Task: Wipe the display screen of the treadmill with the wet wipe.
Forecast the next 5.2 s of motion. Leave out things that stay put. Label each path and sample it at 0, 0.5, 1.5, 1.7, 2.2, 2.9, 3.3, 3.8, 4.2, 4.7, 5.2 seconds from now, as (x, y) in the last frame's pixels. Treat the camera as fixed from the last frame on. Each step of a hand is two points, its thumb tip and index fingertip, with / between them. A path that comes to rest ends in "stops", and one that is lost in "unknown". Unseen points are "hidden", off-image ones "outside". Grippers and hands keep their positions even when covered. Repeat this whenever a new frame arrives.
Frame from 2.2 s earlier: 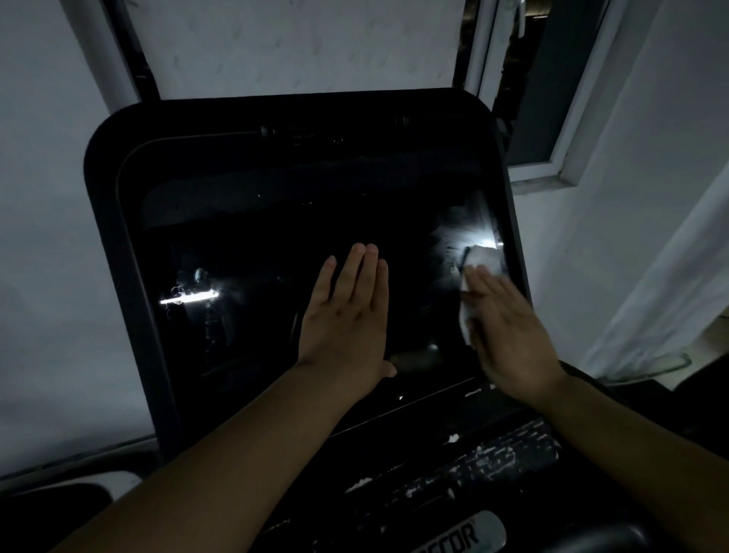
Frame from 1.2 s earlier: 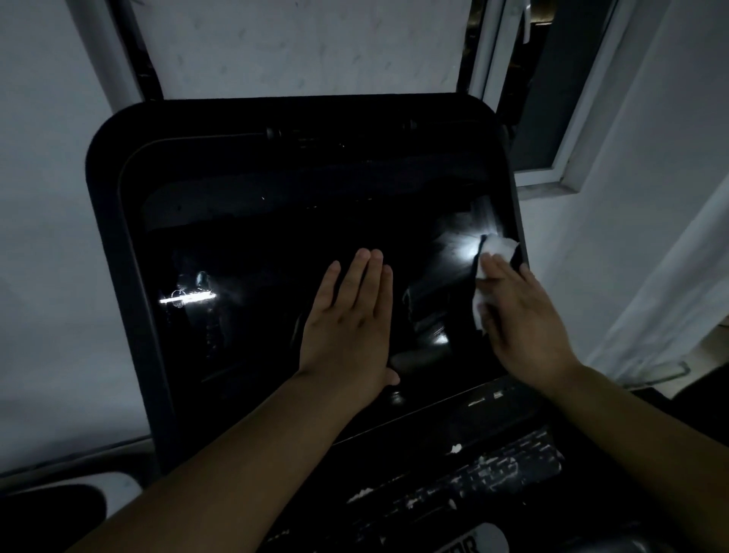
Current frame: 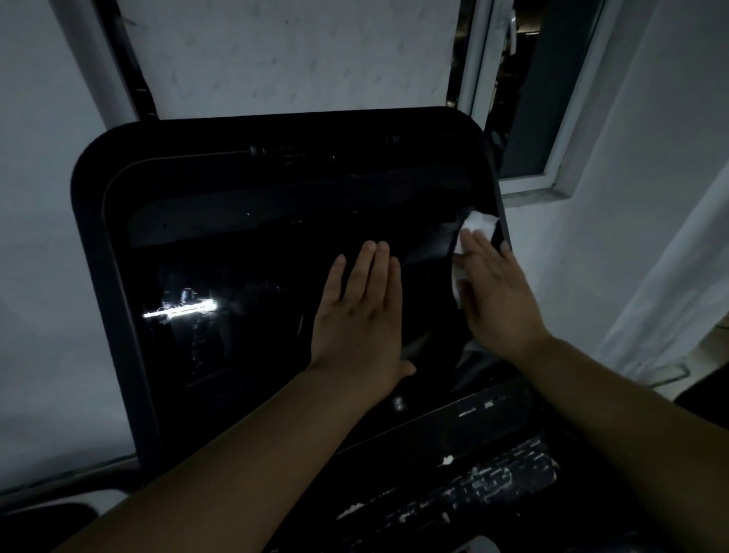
white wet wipe: (470, 251) (416, 236) (486, 295) (483, 298) (486, 279) (476, 331) (489, 344) (473, 342) (443, 327) (421, 308) (454, 286)
left hand: (416, 353)/(388, 248) (420, 339)/(400, 237) (420, 340)/(399, 237) (420, 341)/(398, 237) (420, 342)/(398, 237) (421, 342)/(399, 237) (422, 344)/(401, 238) (411, 349)/(391, 238) (358, 383)/(320, 273) (351, 382)/(310, 272) (344, 382)/(296, 277)
right hand: (467, 288)/(455, 255) (428, 269)/(415, 236) (488, 323)/(478, 292) (486, 324)/(476, 294) (489, 306)/(480, 277) (481, 359)/(471, 330) (486, 370)/(483, 340) (465, 368)/(463, 337) (445, 340)/(436, 334) (438, 288)/(446, 284) (460, 302)/(460, 283)

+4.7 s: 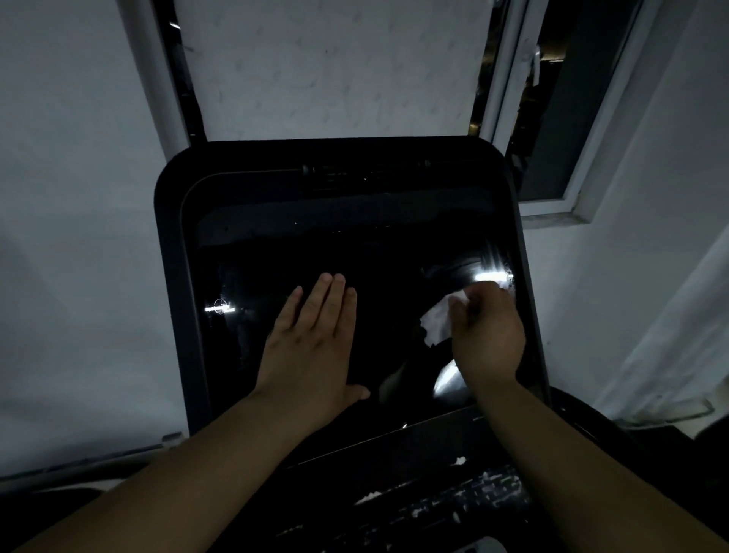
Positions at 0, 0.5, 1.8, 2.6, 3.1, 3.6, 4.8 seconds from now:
white wet wipe: (442, 317) (473, 299) (365, 340) (342, 257) (247, 275) (239, 298) (488, 350)
left hand: (377, 377)/(347, 276) (371, 377)/(335, 280) (347, 383)/(322, 283) (278, 409)/(253, 301) (250, 411)/(207, 299) (247, 423)/(207, 301) (306, 429)/(285, 320)
right hand: (458, 299)/(466, 296) (478, 313)/(479, 296) (380, 357)/(364, 340) (345, 277)/(338, 256) (259, 313)/(245, 294) (242, 343)/(227, 321) (489, 375)/(487, 352)

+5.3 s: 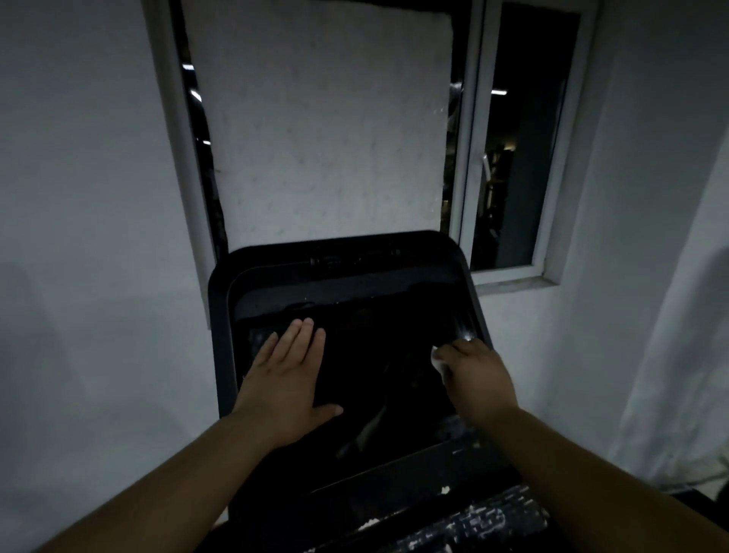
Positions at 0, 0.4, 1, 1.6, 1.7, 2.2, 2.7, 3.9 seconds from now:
white wet wipe: (439, 361) (458, 322) (544, 351) (670, 463) (708, 488) outside hidden hidden
left hand: (348, 400)/(319, 318) (383, 377)/(353, 283) (476, 410)/(428, 302) outside/(476, 409) outside/(494, 428) unknown
right hand: (450, 374)/(441, 368) (479, 346)/(463, 333) (569, 367)/(541, 349) (695, 461)/(664, 444) outside/(704, 468) outside unknown

